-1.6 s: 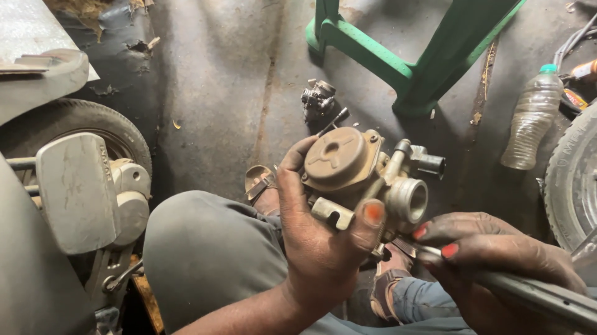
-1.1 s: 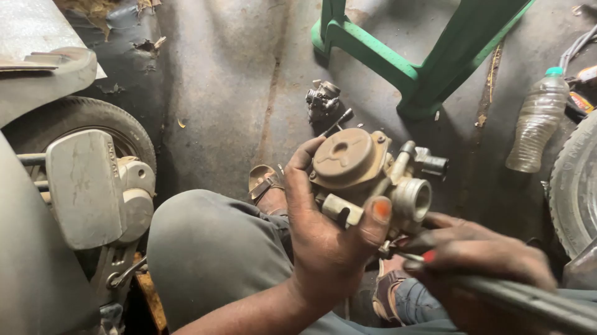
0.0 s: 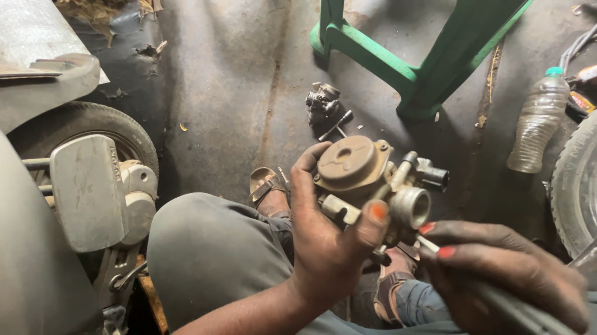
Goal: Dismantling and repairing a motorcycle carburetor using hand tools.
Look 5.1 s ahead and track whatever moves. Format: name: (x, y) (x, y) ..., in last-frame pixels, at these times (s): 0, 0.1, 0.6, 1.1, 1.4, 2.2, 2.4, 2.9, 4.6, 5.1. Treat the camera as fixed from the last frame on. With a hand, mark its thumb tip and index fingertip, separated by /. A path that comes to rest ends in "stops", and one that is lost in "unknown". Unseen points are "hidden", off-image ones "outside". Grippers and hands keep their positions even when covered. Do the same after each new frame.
screwdriver with gray-green handle: (490, 296) (477, 301) (492, 291) (488, 302) (478, 295) (461, 297) (469, 291) (444, 307) hidden hidden
left hand: (381, 210)/(335, 149) (377, 208)/(336, 150) (378, 206)/(336, 149) (380, 204)/(340, 149) (394, 213)/(336, 150) (403, 230)/(330, 151) (398, 229)/(329, 151) (400, 228)/(331, 154) (372, 207)/(320, 151) (378, 215)/(321, 156)
right hand: (426, 269)/(447, 245) (423, 267)/(446, 248) (422, 262)/(442, 254) (421, 261)/(445, 247) (421, 265)/(436, 242) (416, 270)/(417, 246) (411, 269)/(421, 247) (405, 259)/(409, 252) unknown

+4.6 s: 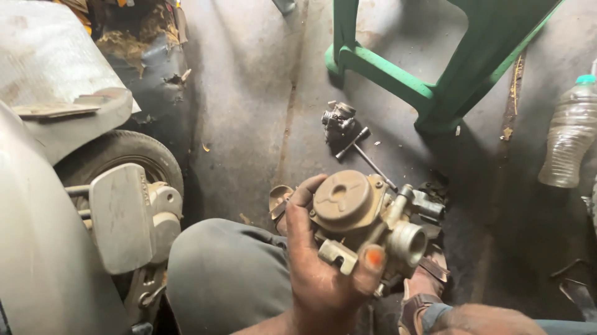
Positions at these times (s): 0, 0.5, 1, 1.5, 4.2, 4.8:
metal carburetor with round brown cap: (366, 228) (371, 234) (368, 226) (361, 229) (375, 226) (378, 234)
left hand: (377, 249)/(328, 180) (383, 258)/(329, 184) (375, 245)/(331, 179) (369, 250)/(328, 182) (397, 250)/(340, 183) (399, 254)/(347, 184)

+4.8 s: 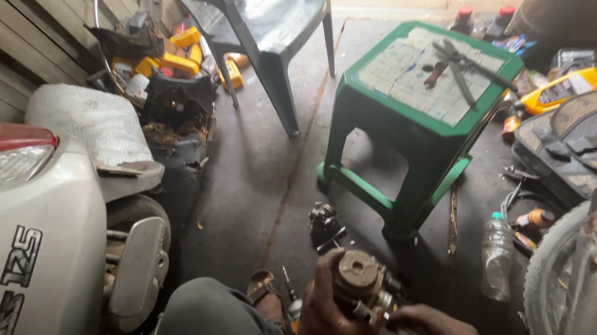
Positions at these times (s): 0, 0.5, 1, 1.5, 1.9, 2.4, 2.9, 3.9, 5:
metal carburetor with round brown cap: (365, 286) (363, 288) (361, 288) (363, 287) (361, 287) (364, 283) (363, 285) (356, 271) (357, 280)
screwdriver with gray-green handle: hidden hidden hidden hidden hidden (404, 333) outside outside outside
left hand: (380, 299)/(343, 248) (384, 302)/(345, 250) (381, 300)/(344, 249) (385, 304)/(342, 247) (383, 304)/(341, 247) (383, 305)/(339, 247) (385, 309)/(342, 247) (373, 299)/(334, 236) (357, 315)/(333, 240)
right hand: (401, 334)/(391, 319) (398, 325)/(397, 312) (404, 333)/(400, 320) outside/(399, 323) (401, 334)/(397, 321) (393, 332)/(392, 319) (395, 334)/(391, 318) outside/(450, 314) outside/(478, 333)

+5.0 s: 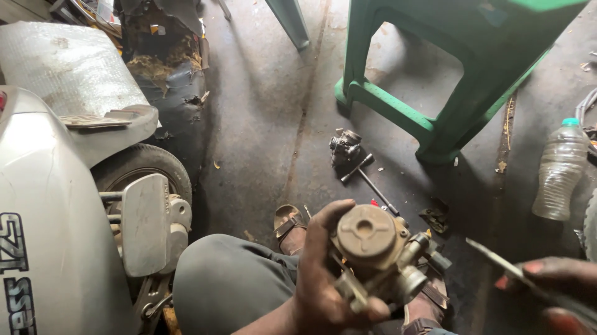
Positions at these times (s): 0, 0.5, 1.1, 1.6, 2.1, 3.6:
metal carburetor with round brown cap: (380, 257) (386, 252) (390, 277) (393, 296) (389, 295) (392, 289)
screwdriver with gray-green handle: (541, 290) (530, 268) (553, 307) outside outside (469, 329)
left hand: (381, 312)/(348, 201) (357, 273)/(367, 194) (354, 281)/(377, 205) (354, 263)/(405, 235) (352, 266)/(408, 248) (364, 239)/(412, 249)
right hand: (529, 283)/(517, 275) (492, 264)/(484, 231) (534, 309)/(524, 271) outside outside/(575, 315) outside/(460, 307)

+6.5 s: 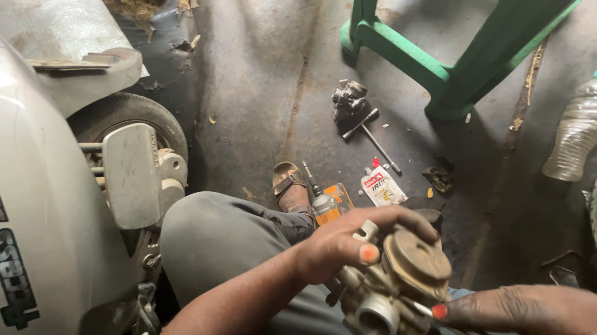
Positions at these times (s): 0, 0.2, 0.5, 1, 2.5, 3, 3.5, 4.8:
screwdriver with gray-green handle: hidden (429, 320) (423, 306) (429, 304) (436, 315) (442, 323) (438, 314) (511, 331)
left hand: (372, 251)/(424, 237) (379, 252)/(424, 257) (367, 227)/(421, 248) (369, 227)/(421, 242) (369, 242)/(424, 245) (370, 248)/(421, 247) (372, 245)/(427, 244) (359, 260)/(423, 245)

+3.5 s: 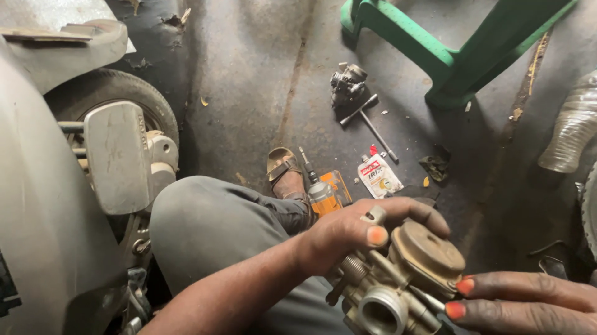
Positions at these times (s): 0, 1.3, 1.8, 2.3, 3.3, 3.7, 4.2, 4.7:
metal carburetor with round brown cap: (401, 277) (402, 287) (397, 286) (397, 282) (395, 280) (395, 278) (394, 267) (391, 266)
screwdriver with gray-green handle: (440, 308) (505, 323) hidden hidden (460, 315) (449, 308) (445, 305) (441, 309)
left hand: (381, 238)/(433, 238) (368, 255)/(431, 239) (366, 265)/(425, 239) (379, 272)/(426, 236) (393, 269)/(422, 231) (400, 269)/(423, 234) (395, 252)/(417, 223) (386, 248)/(414, 219)
right hand: outside/(468, 312) (571, 318)/(537, 316) unknown

